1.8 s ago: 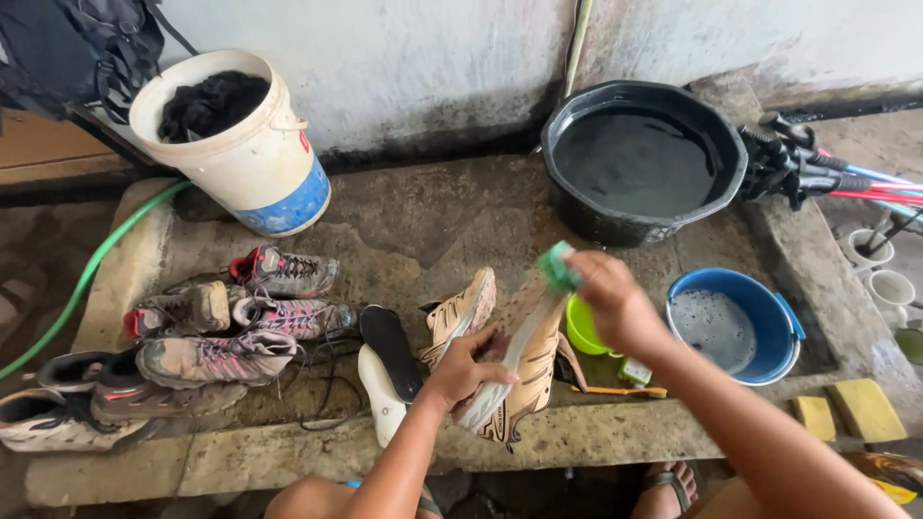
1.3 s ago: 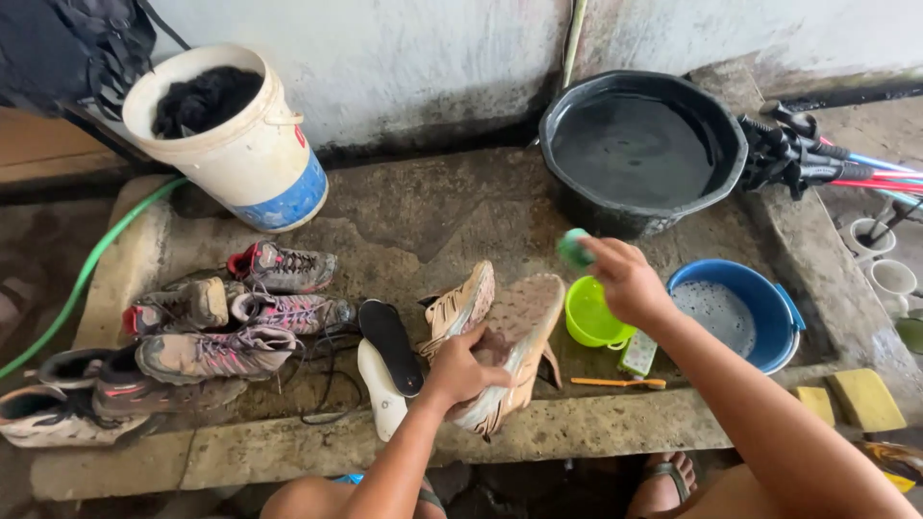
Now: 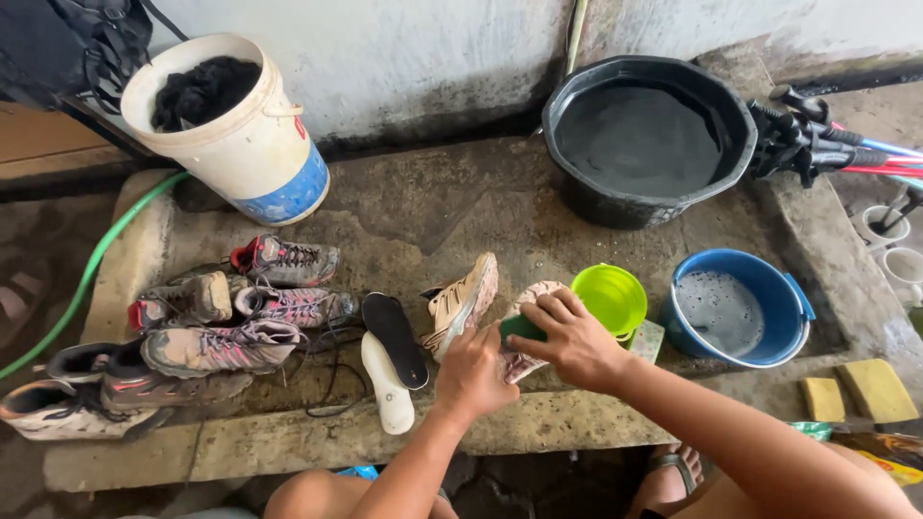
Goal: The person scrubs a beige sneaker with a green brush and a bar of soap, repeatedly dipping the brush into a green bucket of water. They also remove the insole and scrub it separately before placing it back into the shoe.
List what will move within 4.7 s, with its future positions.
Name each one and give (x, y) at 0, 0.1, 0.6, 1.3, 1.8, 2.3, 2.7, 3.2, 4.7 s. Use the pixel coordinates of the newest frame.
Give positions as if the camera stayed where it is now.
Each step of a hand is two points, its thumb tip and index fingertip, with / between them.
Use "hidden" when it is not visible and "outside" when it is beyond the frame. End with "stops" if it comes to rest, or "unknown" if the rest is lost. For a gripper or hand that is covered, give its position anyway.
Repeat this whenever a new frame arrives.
beige sneaker: (528, 334) (531, 337) (527, 321) (534, 319) (538, 315) (508, 325) (502, 314) (499, 306) (506, 318)
green scrub brush: (521, 332) (532, 305) (527, 302) (584, 259) (603, 272) (520, 302) (603, 300) (570, 283) (501, 315)
left hand: (505, 378)/(500, 328) (501, 381)/(500, 325) (509, 369)/(502, 318) (507, 368)/(504, 311) (508, 374)/(502, 314) (537, 362)/(477, 284) (517, 338)/(483, 284) (524, 333)/(488, 279) (502, 361)/(488, 309)
right hand: (536, 343)/(508, 342) (559, 316)/(522, 313) (528, 329)/(516, 300) (578, 287)/(574, 257) (598, 282)/(597, 257) (526, 299)/(525, 269) (593, 304)/(603, 294) (567, 281)/(557, 276) (498, 338)/(502, 309)

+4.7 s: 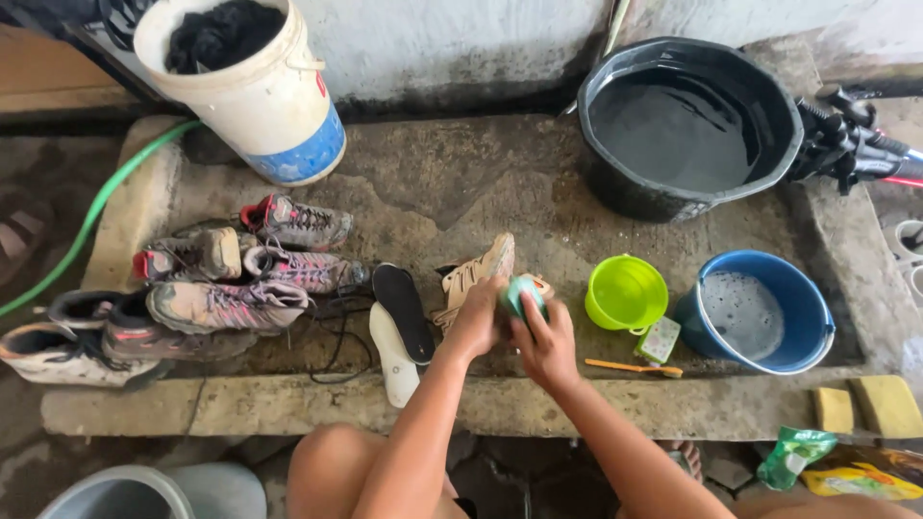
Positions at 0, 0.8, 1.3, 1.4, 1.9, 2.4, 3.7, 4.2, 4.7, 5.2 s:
beige sneaker: (525, 300) (525, 294) (526, 301) (528, 300) (529, 299) (531, 297) (524, 302) (532, 306) (534, 298) (545, 314)
green scrub brush: (522, 297) (513, 307) (622, 275) (611, 291) (569, 236) (514, 295) (628, 250) (615, 279) (565, 322) (555, 242)
left hand: (516, 343)/(507, 289) (521, 313)/(519, 284) (541, 309)/(522, 265) (538, 308)/(521, 276) (519, 257)/(537, 270) (516, 255)/(530, 258) (523, 265)/(530, 269) (536, 273)/(540, 267) (513, 260)/(521, 267) (526, 268)/(529, 279)
right hand: (516, 320)/(524, 291) (508, 321)/(513, 296) (608, 290)/(622, 273) (606, 294)/(614, 288) (576, 258)/(578, 234) (514, 318)/(517, 295) (623, 270)/(622, 248) (615, 267)/(616, 263) (558, 341)/(567, 317) (543, 259)/(556, 238)

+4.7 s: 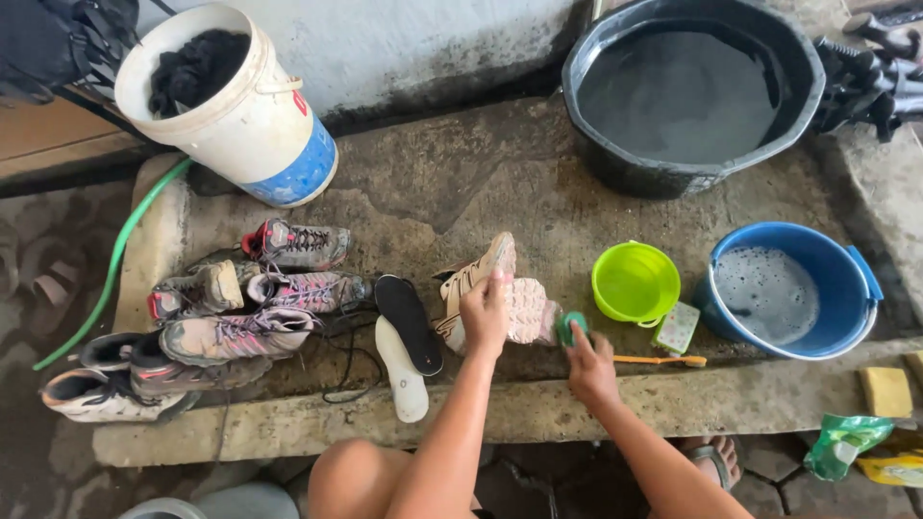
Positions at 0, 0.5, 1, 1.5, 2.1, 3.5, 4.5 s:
beige sneaker: (526, 313) (541, 327) (532, 319) (527, 309) (531, 310) (538, 312) (525, 311)
green scrub brush: (573, 329) (549, 247) (541, 255) (610, 296) (570, 324) (621, 292) (524, 283)
left hand: (499, 277)/(511, 281) (516, 281)/(521, 291) (509, 273)/(516, 283) (523, 287)/(522, 270) (502, 274)/(514, 271) (511, 269)/(515, 279) (502, 268)/(513, 280)
right hand: (567, 349)/(574, 323) (539, 266)/(551, 242) (535, 272)/(545, 250) (611, 302)/(611, 287) (568, 337)/(571, 310) (606, 282)/(606, 270) (532, 311)/(531, 284)

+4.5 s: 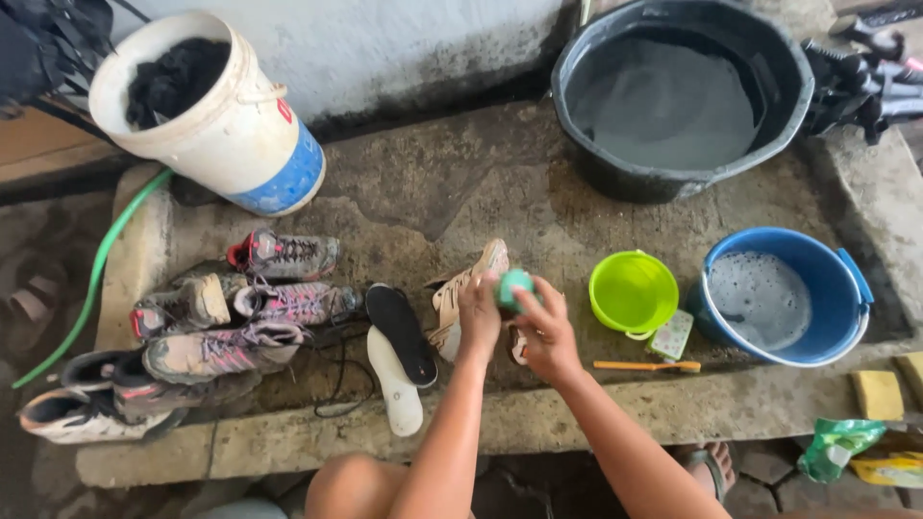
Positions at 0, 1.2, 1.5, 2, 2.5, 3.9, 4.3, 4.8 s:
beige sneaker: (516, 320) (541, 306) (528, 322) (522, 326) (526, 340) (509, 337) (496, 340) (489, 343)
green scrub brush: (515, 291) (609, 286) (612, 295) (560, 278) (532, 282) (557, 256) (520, 312) (517, 322)
left hand: (492, 278)/(503, 288) (555, 303)/(523, 279) (546, 308)/(524, 270) (532, 311)/(514, 272) (543, 321)/(532, 281) (491, 281)/(506, 296) (473, 287)/(487, 303) (455, 298)/(468, 312)
right hand: (523, 320)/(522, 293) (610, 294)/(613, 283) (609, 284)/(608, 272) (559, 297)/(548, 280) (552, 305)/(536, 290) (579, 279)/(575, 250) (518, 342)/(520, 314) (523, 345)/(523, 317)

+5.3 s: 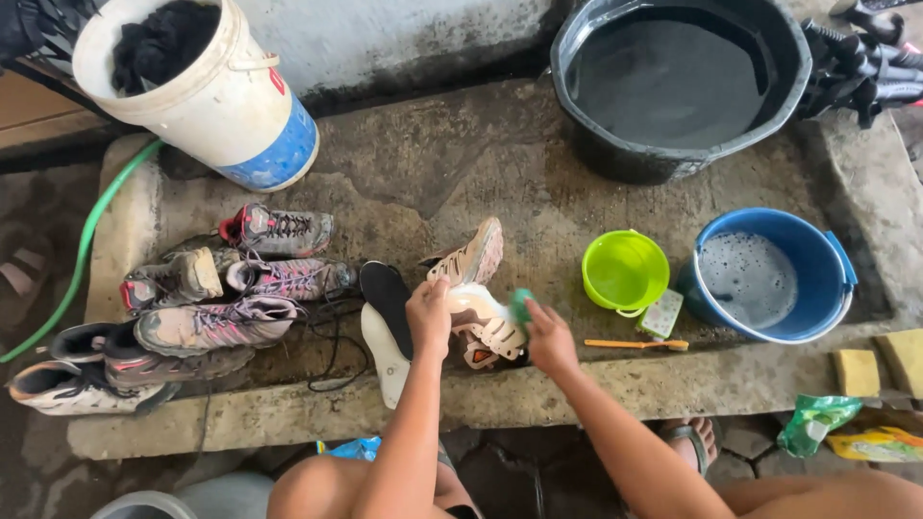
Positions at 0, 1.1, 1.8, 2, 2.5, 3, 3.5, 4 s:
beige sneaker: (482, 320) (493, 307) (513, 291) (511, 287) (516, 288) (513, 290) (515, 292) (522, 287)
green scrub brush: (522, 307) (588, 260) (499, 250) (506, 320) (509, 315) (528, 303) (527, 291) (504, 291)
left hand: (444, 286)/(447, 296) (465, 257)/(459, 259) (499, 257)/(508, 243) (472, 249)/(492, 253) (483, 255)/(501, 255) (489, 261)/(511, 264) (490, 260)/(509, 261) (463, 256)/(470, 265)
right hand: (525, 328)/(524, 301) (590, 272)/(590, 261) (494, 289)/(497, 251) (499, 344)/(509, 314) (505, 334)/(515, 304) (520, 323)/(532, 289) (517, 319)/(523, 287) (505, 311)/(505, 285)

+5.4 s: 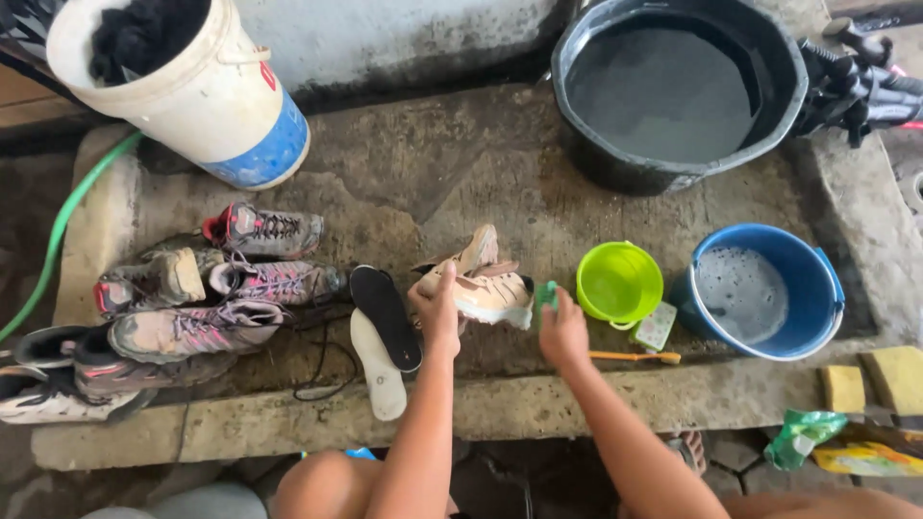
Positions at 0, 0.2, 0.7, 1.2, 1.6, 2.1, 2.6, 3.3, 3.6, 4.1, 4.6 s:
beige sneaker: (485, 296) (487, 291) (480, 294) (531, 295) (509, 313) (518, 295) (513, 273) (528, 273) (522, 296) (521, 289) (512, 290)
green scrub brush: (547, 297) (485, 307) (519, 309) (555, 325) (549, 298) (593, 278) (504, 272) (515, 272) (597, 263) (576, 258) (482, 291)
left hand: (454, 259)/(429, 280) (446, 258)/(425, 282) (448, 267)/(423, 283) (471, 331)/(466, 318) (498, 265)/(501, 277) (519, 269)/(511, 274) (493, 267)/(497, 266) (492, 273)/(503, 274) (497, 255)/(496, 264) (511, 263)/(507, 278) (461, 261)/(484, 293)
right hand: (539, 311)/(547, 290) (495, 330)/(491, 302) (514, 328)/(523, 304) (562, 288)/(567, 284) (507, 334)/(552, 270) (585, 280)/(590, 274) (506, 287)/(519, 254) (511, 296)/(526, 262) (584, 268)/(603, 250) (573, 259)/(577, 248) (490, 315)/(489, 279)

